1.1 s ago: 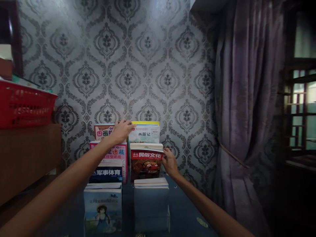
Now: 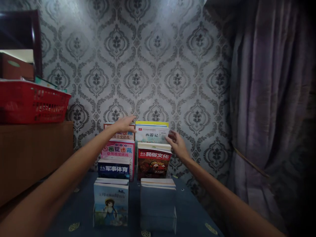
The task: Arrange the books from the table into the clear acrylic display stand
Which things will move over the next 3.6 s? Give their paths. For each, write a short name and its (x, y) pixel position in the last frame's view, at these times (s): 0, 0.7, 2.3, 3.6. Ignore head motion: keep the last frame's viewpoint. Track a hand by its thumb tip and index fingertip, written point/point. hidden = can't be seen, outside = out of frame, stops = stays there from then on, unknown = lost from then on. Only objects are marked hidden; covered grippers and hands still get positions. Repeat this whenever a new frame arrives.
left hand: (135, 131)/(137, 119) (124, 131)/(126, 123) unknown
right hand: (166, 137)/(168, 133) (162, 131)/(161, 130) (161, 151)/(161, 149) (161, 149)/(161, 148)

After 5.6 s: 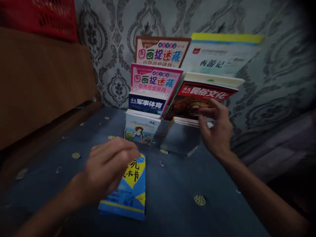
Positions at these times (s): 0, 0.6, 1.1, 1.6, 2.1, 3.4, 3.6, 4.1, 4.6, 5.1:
blue book with yellow heart: (127, 184) (124, 182) (128, 173) (133, 160) (133, 160) (133, 160) (133, 160) (133, 160) (133, 160) (130, 171)
left hand: (122, 157)/(132, 155) (114, 168)/(115, 159) (114, 168)/(115, 160) (116, 143)/(115, 132) (142, 96)/(138, 90) (155, 72)/(153, 49) (164, 72)/(167, 59) (165, 75)/(160, 72) (152, 84)/(161, 66) (117, 160)/(118, 152)
right hand: (199, 116)/(206, 100) (137, 178)/(137, 164) (136, 178)/(137, 165) (141, 169)/(141, 158) (156, 114)/(166, 103) (162, 109)/(169, 101) (162, 109)/(168, 101) (164, 109)/(169, 100) (164, 120)/(169, 108) (147, 168)/(147, 155)

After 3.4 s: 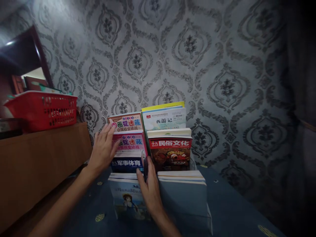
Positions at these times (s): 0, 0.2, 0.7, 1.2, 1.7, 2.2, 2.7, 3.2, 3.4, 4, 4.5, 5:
left hand: (120, 141)/(116, 127) (129, 138)/(130, 128) (130, 141)/(128, 137) (115, 155)/(117, 141) outside outside outside outside outside outside outside outside
right hand: (139, 170)/(147, 157) (139, 170)/(146, 157) (140, 169)/(145, 157) (140, 186)/(142, 168) outside outside outside outside outside outside outside outside

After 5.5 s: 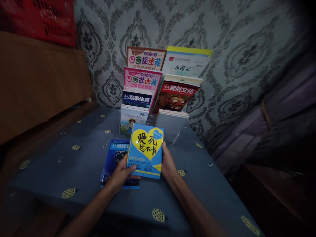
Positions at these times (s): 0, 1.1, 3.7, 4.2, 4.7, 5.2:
blue book with yellow heart: (146, 151) (146, 151) (198, 82) (183, 98) (176, 104) (177, 105)
left hand: (139, 164)/(136, 151) (140, 164)/(136, 151) (192, 59)/(194, 68) (171, 93)/(172, 90) (169, 96)/(171, 95) (169, 100)/(169, 102)
right hand: (160, 140)/(153, 138) (160, 141)/(152, 138) (199, 88)/(199, 87) (184, 102)/(183, 102) (183, 107)/(183, 107) (184, 108)/(182, 108)

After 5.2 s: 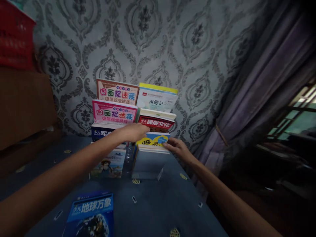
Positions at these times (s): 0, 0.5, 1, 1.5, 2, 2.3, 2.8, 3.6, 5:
dark blue book with Earth cover: (91, 217) (91, 217) (91, 217) (91, 217) (91, 217) (91, 217) (91, 217) outside (115, 214)
left hand: (145, 135)/(146, 136) (147, 136)/(148, 137) (135, 174)/(140, 160) (139, 178)/(145, 168) (142, 167)/(133, 148) (144, 162)/(134, 146) (139, 175)/(134, 155) (69, 222)/(71, 205) (104, 225)/(107, 210)
right hand: (162, 145)/(159, 142) (166, 143)/(161, 141) (169, 135)/(168, 137) (167, 136)/(167, 138) (168, 135)/(165, 137) (168, 135)/(161, 136) (168, 134)/(161, 137) (93, 235)/(95, 212) (127, 197)/(124, 188)

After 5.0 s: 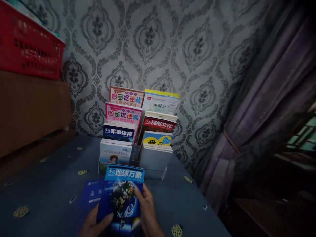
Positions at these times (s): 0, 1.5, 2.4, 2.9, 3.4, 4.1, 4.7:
dark blue book with Earth cover: (122, 199) (187, 102) (170, 123) (164, 129) (162, 132) (157, 131) (159, 131)
left hand: (114, 205)/(115, 197) (146, 150)/(145, 137) (143, 146)/(143, 132) (143, 125)/(147, 118) (144, 132)/(148, 132) (143, 127)/(147, 129) (144, 130)/(145, 133)
right hand: (133, 186)/(130, 180) (185, 111)/(187, 108) unknown

